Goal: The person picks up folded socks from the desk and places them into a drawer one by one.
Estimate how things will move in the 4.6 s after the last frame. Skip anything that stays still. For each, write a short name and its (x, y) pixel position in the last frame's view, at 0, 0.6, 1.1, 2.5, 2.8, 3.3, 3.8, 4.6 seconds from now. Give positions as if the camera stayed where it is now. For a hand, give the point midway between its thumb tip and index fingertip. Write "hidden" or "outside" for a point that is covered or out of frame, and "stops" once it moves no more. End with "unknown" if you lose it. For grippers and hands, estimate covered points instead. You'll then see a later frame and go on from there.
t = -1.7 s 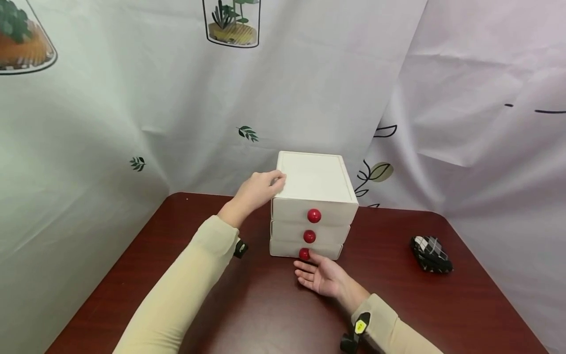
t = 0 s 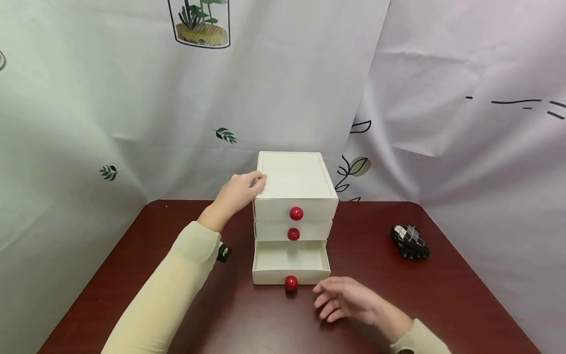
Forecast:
folded black argyle socks: (409, 242) (409, 242) (407, 243) (391, 236) (370, 226) (350, 242) (314, 264) (292, 257)
right hand: (315, 293) (405, 225) (405, 232) (392, 225) (370, 215) (347, 229) (308, 251) (290, 253)

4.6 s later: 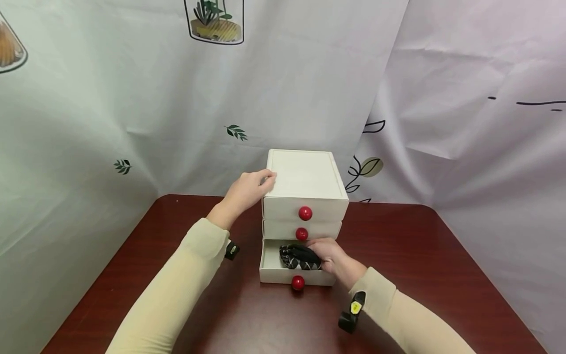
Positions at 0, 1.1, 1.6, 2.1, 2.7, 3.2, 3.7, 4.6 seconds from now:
white drawer with red knob: (298, 276) (298, 276) (300, 279) (301, 263) (299, 252) (299, 249) (301, 253) (299, 247)
right hand: (299, 253) (299, 271) (293, 295) (296, 270) (295, 258) (294, 255) (293, 259) (292, 254)

